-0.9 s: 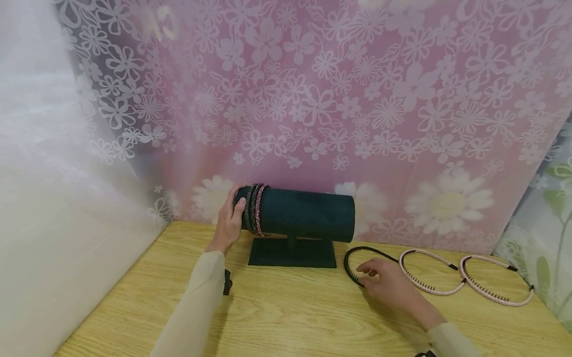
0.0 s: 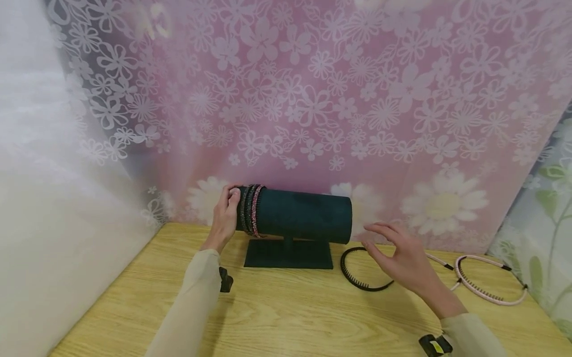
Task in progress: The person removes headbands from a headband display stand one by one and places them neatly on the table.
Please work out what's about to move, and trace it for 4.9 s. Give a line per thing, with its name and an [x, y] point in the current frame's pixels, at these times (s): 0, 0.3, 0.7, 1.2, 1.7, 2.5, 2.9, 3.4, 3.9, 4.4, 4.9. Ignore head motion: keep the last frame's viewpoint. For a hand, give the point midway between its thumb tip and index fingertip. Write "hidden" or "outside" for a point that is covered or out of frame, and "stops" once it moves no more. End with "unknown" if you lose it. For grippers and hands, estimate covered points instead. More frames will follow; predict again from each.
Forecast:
right hand: [369, 236] [357, 226] [337, 216] [324, 207] [303, 202] [280, 198] [270, 198] [263, 201] stops

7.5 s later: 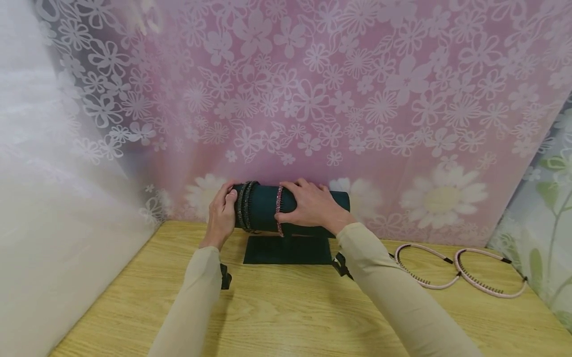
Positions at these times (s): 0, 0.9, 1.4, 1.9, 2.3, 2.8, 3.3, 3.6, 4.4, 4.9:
pink beaded headband: [279, 207] [289, 209] [296, 209] [301, 210] [305, 211] [309, 211] [314, 212] [317, 212] [322, 213] [327, 213]
right hand: [283, 200] [294, 200] [299, 201] [305, 201] [309, 202] [313, 203] [318, 203] [321, 203] [326, 204] [331, 204]

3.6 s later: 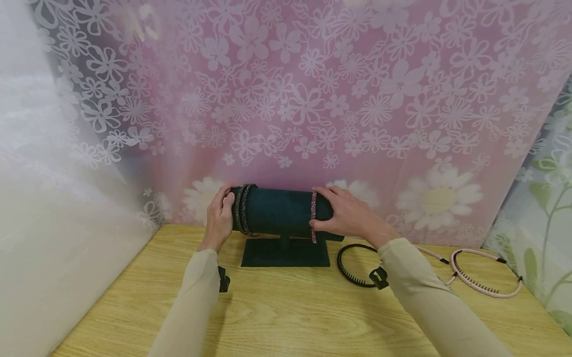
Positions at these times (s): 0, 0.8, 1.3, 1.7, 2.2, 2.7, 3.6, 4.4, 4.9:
pink beaded headband: [314, 214] [318, 215] [323, 215] [326, 216] [327, 216] [331, 216] [336, 216] [339, 216] [341, 215]
right hand: [318, 205] [323, 206] [328, 206] [331, 207] [332, 207] [334, 208] [338, 207] [340, 208] [344, 212]

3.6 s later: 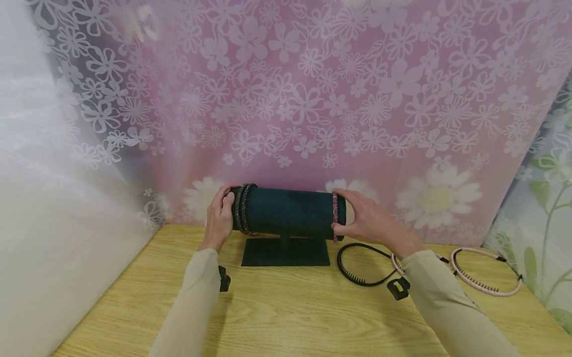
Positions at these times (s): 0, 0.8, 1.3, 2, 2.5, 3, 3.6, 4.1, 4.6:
pink beaded headband: [335, 215] [338, 215] [340, 214] [349, 212] [360, 210] [382, 213] [404, 227] [420, 244] [445, 259]
right hand: [338, 207] [340, 207] [344, 212] [353, 215] [365, 216] [390, 225] [413, 241] [430, 258] [454, 272]

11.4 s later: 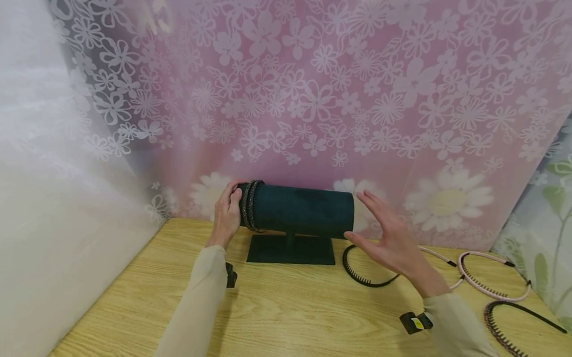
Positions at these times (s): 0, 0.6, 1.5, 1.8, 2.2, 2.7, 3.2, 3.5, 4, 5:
right hand: [357, 216] [343, 208] [315, 199] [304, 197] [290, 195] [278, 191] [267, 189] [264, 190] [259, 194] [263, 195]

